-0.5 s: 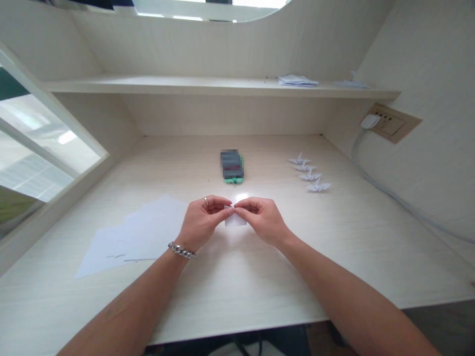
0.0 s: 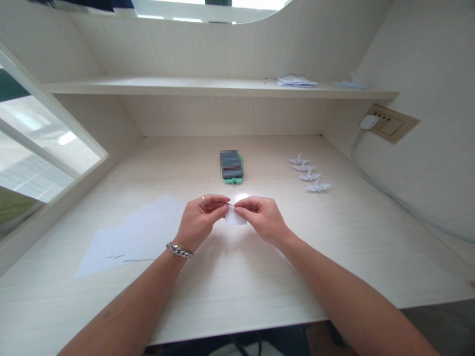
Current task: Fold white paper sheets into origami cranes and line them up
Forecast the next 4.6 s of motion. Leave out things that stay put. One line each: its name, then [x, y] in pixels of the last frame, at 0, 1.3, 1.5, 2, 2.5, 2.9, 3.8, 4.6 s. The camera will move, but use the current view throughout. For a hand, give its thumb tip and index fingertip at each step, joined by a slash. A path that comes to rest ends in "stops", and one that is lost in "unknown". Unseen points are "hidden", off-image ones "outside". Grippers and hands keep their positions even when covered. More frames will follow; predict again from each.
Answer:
left hand: [233, 208]/[229, 202] [233, 209]/[230, 205] [231, 205]/[230, 200] [235, 207]/[232, 210] [232, 205]/[233, 210] [234, 207]/[232, 211] [234, 207]/[233, 212] [235, 207]/[233, 216]

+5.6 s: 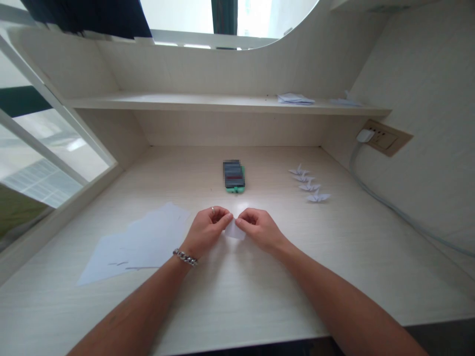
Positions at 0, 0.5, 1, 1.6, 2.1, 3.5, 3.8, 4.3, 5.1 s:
small folded white paper: [234, 229] [236, 231] [233, 229] [233, 222] [238, 226] [237, 206] [233, 209] [234, 219] [231, 214]
left hand: [235, 216]/[232, 221] [237, 216]/[234, 221] [235, 214]/[232, 220] [232, 211]/[229, 217] [235, 217]/[233, 223] [232, 193]/[234, 200] [234, 198]/[232, 204] [236, 205]/[234, 212] [234, 202]/[231, 208]
right hand: [237, 220]/[238, 228] [237, 219]/[239, 226] [236, 220]/[239, 228] [238, 216]/[240, 222] [240, 218]/[241, 223] [241, 199]/[240, 203] [238, 204]/[237, 207] [237, 210]/[237, 215] [241, 213]/[240, 218]

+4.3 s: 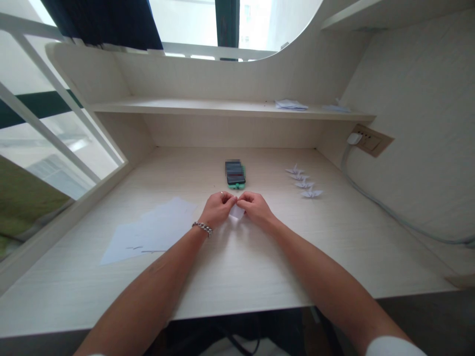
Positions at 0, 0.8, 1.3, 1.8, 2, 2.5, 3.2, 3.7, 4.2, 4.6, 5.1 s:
small folded white paper: [236, 211] [234, 206] [237, 209] [234, 208] [225, 203] [237, 202] [237, 204] [233, 211] stops
left hand: [238, 198]/[236, 205] [236, 196]/[233, 201] [239, 198]/[236, 204] [238, 197]/[233, 201] [227, 191]/[223, 196] [238, 194]/[234, 196] [244, 207]/[239, 205] [238, 213]/[234, 212] stops

